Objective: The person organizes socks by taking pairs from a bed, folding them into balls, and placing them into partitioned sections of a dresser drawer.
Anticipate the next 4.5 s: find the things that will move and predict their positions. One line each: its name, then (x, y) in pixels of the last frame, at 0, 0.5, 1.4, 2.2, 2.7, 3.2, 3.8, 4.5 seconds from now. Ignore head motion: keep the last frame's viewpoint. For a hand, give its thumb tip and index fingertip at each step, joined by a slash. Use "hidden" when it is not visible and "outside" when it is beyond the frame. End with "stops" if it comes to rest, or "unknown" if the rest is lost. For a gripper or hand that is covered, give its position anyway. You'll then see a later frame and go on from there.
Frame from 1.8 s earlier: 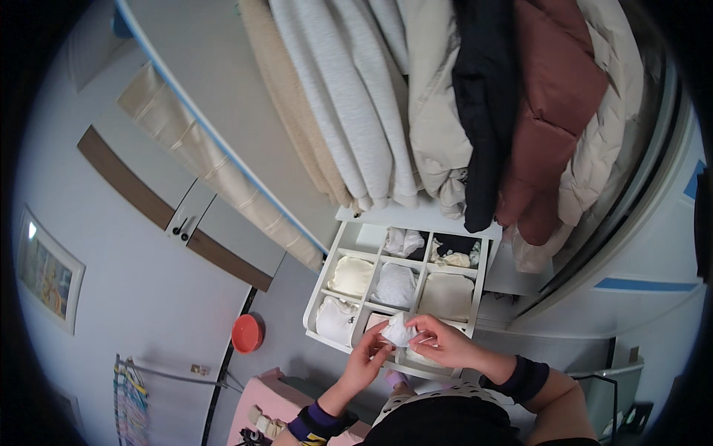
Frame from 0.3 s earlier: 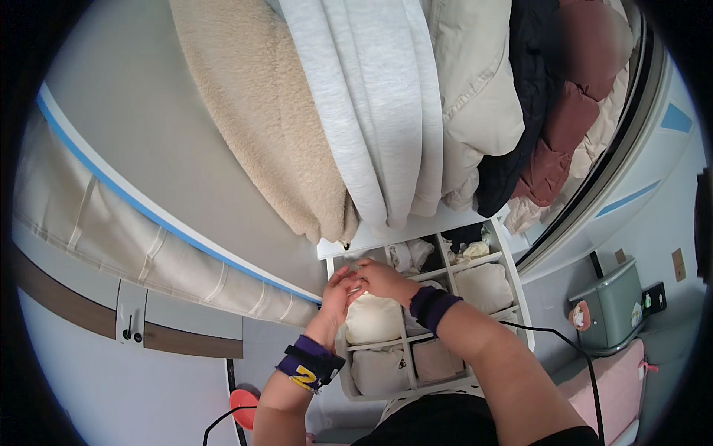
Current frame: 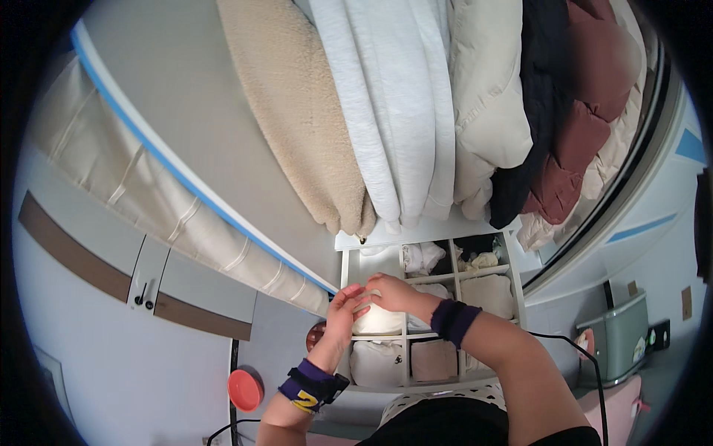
left hand: (357, 296)/(358, 285) (380, 404)/(379, 396) outside outside outside outside outside outside
right hand: (370, 304)/(366, 297) (413, 410)/(395, 405) outside outside outside outside outside outside

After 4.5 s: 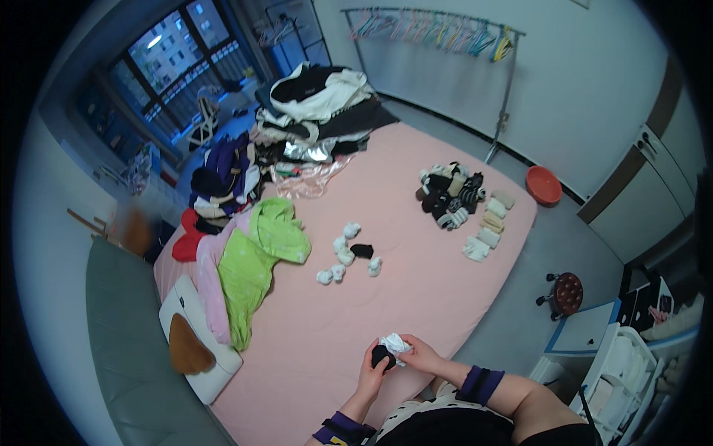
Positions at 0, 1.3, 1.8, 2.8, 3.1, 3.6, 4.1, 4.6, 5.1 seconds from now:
black sock ball: (382, 357) (611, 378) (626, 395) (643, 384) (636, 381) stops
white folded socks with dark logo: (394, 346) (620, 395) (628, 415) (646, 396) (642, 392) (638, 397) (638, 397) (638, 397) hidden
left hand: (387, 357)/(377, 338) (609, 387)/(620, 370) (623, 401)/(632, 395) (641, 388)/(647, 388) (638, 379)/(645, 377) (640, 377)/(646, 378) (632, 377)/(635, 379) (614, 369)/(618, 365) (572, 324)/(574, 315)
right hand: (397, 360)/(396, 343) (602, 415)/(616, 400) (614, 426)/(623, 421) (639, 395)/(645, 400) (637, 385)/(641, 391) (633, 385)/(636, 386) (623, 400)/(628, 395) (607, 395)/(612, 385) (577, 360)/(579, 345)

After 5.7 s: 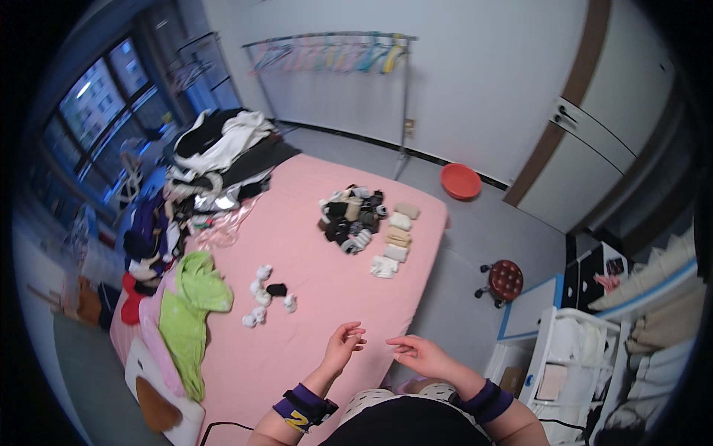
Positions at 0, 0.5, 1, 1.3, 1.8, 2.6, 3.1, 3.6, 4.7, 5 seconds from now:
white sock ball with green stripe: (290, 303) (290, 303) (290, 303) (290, 303) (285, 312) (324, 342) (316, 347) (378, 337) (575, 398) (593, 402)
black folded socks: (276, 290) (276, 290) (276, 290) (276, 290) (274, 297) (331, 332) (327, 332) (401, 331) (582, 409) (595, 413)
left hand: (358, 332)/(358, 322) (291, 362)/(290, 356) (293, 343)/(293, 340) (290, 323)/(288, 323) (291, 310)/(285, 313) (322, 349)/(319, 340) (308, 348)/(309, 334) (365, 334)/(381, 320) (568, 402)/(585, 388) (586, 409)/(604, 394)
right hand: (396, 362)/(387, 349) (319, 365)/(308, 358) (311, 337)/(306, 334) (298, 315)/(292, 307) (284, 306)/(276, 299) (332, 339)/(331, 333) (329, 342)/(325, 330) (396, 349)/(400, 328) (571, 422)/(586, 408) (585, 424)/(598, 413)

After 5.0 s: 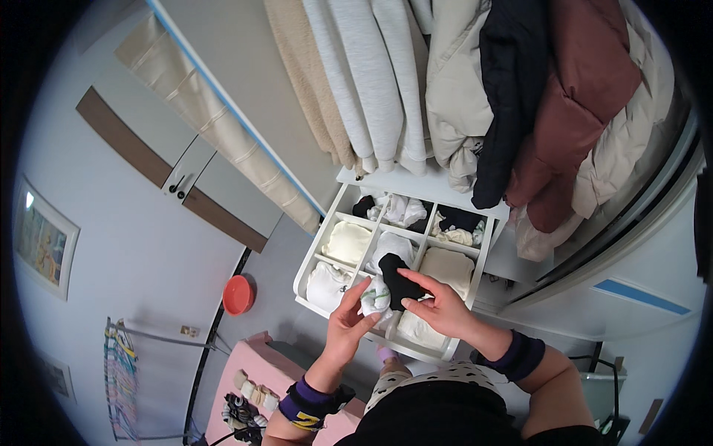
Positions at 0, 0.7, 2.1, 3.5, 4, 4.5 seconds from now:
white sock ball with green stripe: (375, 297) (349, 222) (370, 201) (370, 201) hidden hidden
black folded socks: (400, 281) (367, 217) (386, 203) hidden hidden hidden
left hand: (377, 315)/(368, 278) (351, 228)/(357, 209) (365, 224)/(372, 218) (318, 404)/(321, 401) outside outside
right hand: (406, 309)/(400, 277) (361, 236)/(368, 213) (363, 228)/(364, 223) (319, 408)/(317, 404) outside outside

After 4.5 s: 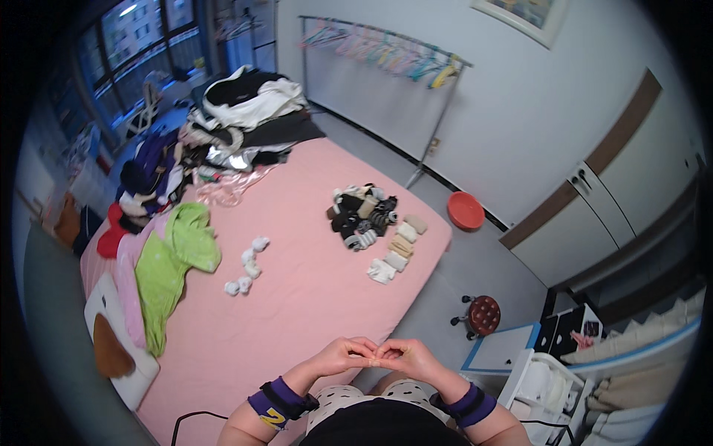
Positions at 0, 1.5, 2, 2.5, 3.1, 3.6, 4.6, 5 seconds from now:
white sock ball: (232, 288) (232, 288) (240, 302) (277, 335) (337, 347) (436, 370) (537, 433) (555, 411)
white patterned sock ball: (244, 284) (244, 284) (252, 301) (294, 326) (357, 336) (458, 376) outside (560, 430)
left hand: (372, 362)/(377, 360) (243, 303)/(245, 301) (246, 301)/(240, 298) (284, 331)/(285, 329) (345, 338)/(348, 339) (442, 373)/(445, 372) (533, 437)/(533, 439) (551, 417)/(551, 420)
right hand: (376, 367)/(377, 363) (261, 299)/(258, 297) (257, 309)/(251, 306) (290, 333)/(289, 328) (349, 347)/(349, 343) (446, 381)/(446, 380) outside (554, 424)/(553, 426)

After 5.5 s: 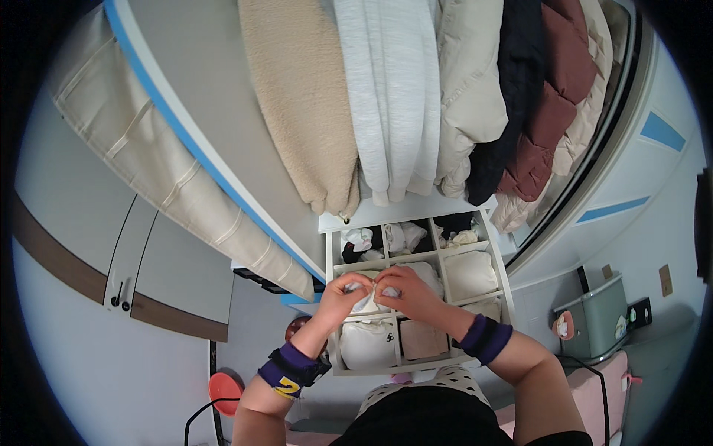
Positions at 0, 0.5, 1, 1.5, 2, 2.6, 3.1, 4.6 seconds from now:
white sock ball: (359, 292) (350, 243) (353, 250) (348, 255) (348, 255) (348, 255) hidden hidden
white patterned sock ball: (390, 292) (369, 249) (371, 251) (370, 251) (370, 251) (370, 251) hidden hidden
left hand: (370, 288)/(372, 284) (355, 247)/(354, 236) (358, 267)/(359, 253) (358, 274)/(356, 269) (387, 325)/(390, 321) (430, 413)/(434, 406) outside outside
right hand: (381, 305)/(382, 300) (364, 264)/(366, 245) (374, 276)/(372, 265) (366, 278)/(365, 273) (399, 329)/(397, 324) (442, 411)/(438, 408) outside outside

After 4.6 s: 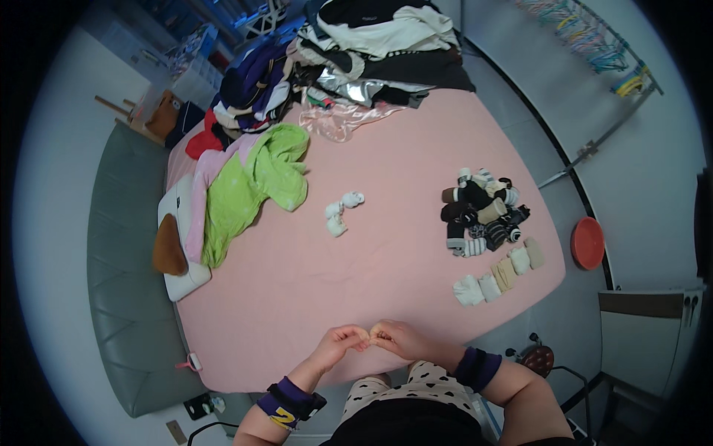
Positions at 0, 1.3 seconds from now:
left hand: (363, 336)/(368, 338) (342, 230)/(329, 225)
right hand: (374, 345)/(377, 342) (346, 241)/(347, 232)

